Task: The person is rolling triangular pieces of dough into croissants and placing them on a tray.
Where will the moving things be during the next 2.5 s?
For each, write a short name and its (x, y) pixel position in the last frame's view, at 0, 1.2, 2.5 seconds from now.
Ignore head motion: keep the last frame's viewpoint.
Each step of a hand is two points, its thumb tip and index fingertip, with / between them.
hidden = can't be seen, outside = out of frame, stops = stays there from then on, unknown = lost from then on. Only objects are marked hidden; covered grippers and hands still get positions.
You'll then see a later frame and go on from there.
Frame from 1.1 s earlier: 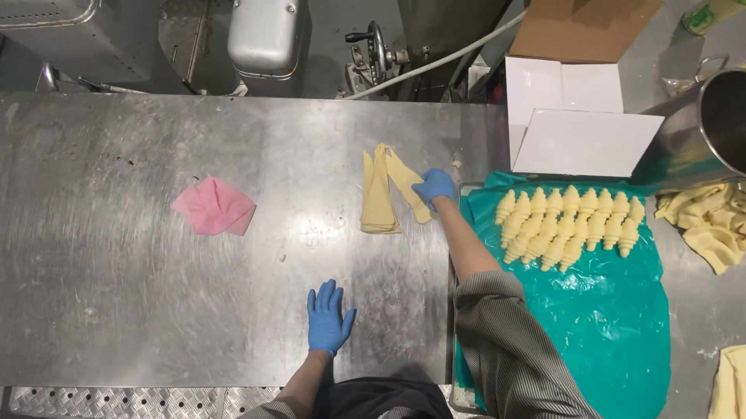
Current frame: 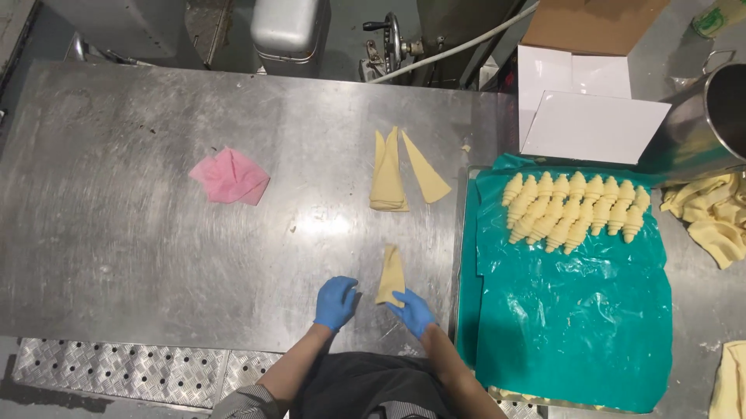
triangular piece of dough: (390, 277) (351, 294) (344, 271)
left hand: (357, 290)/(355, 282) (363, 329)/(365, 326) (362, 323)/(365, 326)
right hand: (397, 288)/(392, 283) (341, 249)/(336, 251) (329, 194)/(333, 177)

